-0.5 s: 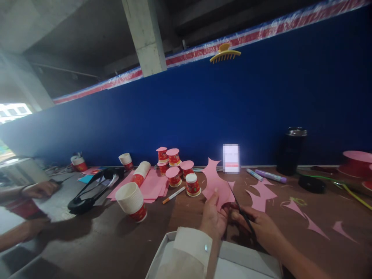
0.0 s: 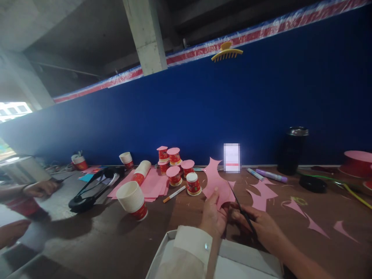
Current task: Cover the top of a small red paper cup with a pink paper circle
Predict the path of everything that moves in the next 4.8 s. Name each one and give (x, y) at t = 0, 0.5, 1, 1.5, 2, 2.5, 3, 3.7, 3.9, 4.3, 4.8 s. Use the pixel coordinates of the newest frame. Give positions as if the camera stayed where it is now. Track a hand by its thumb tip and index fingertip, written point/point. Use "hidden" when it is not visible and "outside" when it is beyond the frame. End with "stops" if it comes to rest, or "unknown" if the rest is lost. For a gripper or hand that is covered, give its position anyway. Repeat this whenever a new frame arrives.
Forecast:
left hand: (219, 186)/(218, 191) (220, 188)/(218, 191) (220, 189)/(215, 190) (218, 187)/(212, 189) (222, 188)/(218, 191) (225, 189)/(220, 190) (224, 189)/(219, 191) (223, 188)/(218, 189) (223, 188)/(217, 188) (222, 186)/(216, 188) (226, 187)/(226, 194)

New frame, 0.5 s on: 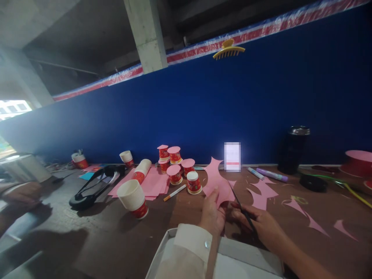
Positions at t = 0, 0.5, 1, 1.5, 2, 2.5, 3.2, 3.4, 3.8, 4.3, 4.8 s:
left hand: (221, 187)/(219, 190) (220, 188)/(215, 189) (218, 186)/(213, 188) (223, 187)/(218, 190) (225, 188)/(220, 189) (225, 187)/(219, 189) (224, 187)/(218, 188) (224, 187)/(218, 187) (223, 185)/(216, 187) (227, 186)/(226, 193) unknown

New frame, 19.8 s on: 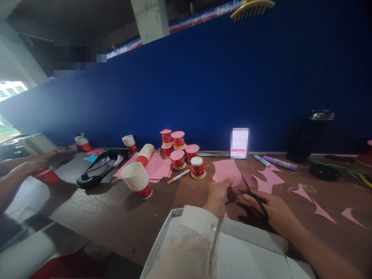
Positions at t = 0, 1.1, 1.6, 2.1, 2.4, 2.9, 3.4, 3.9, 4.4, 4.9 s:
pink paper piece: (227, 173) (226, 169) (234, 165) (239, 166) (241, 168) stops
black-handled scissors: (251, 193) hidden (262, 184) stops
left hand: (236, 174)/(229, 180) (233, 172)/(225, 176) (241, 168)/(234, 171) (246, 170)/(242, 173) (249, 172)/(244, 172) stops

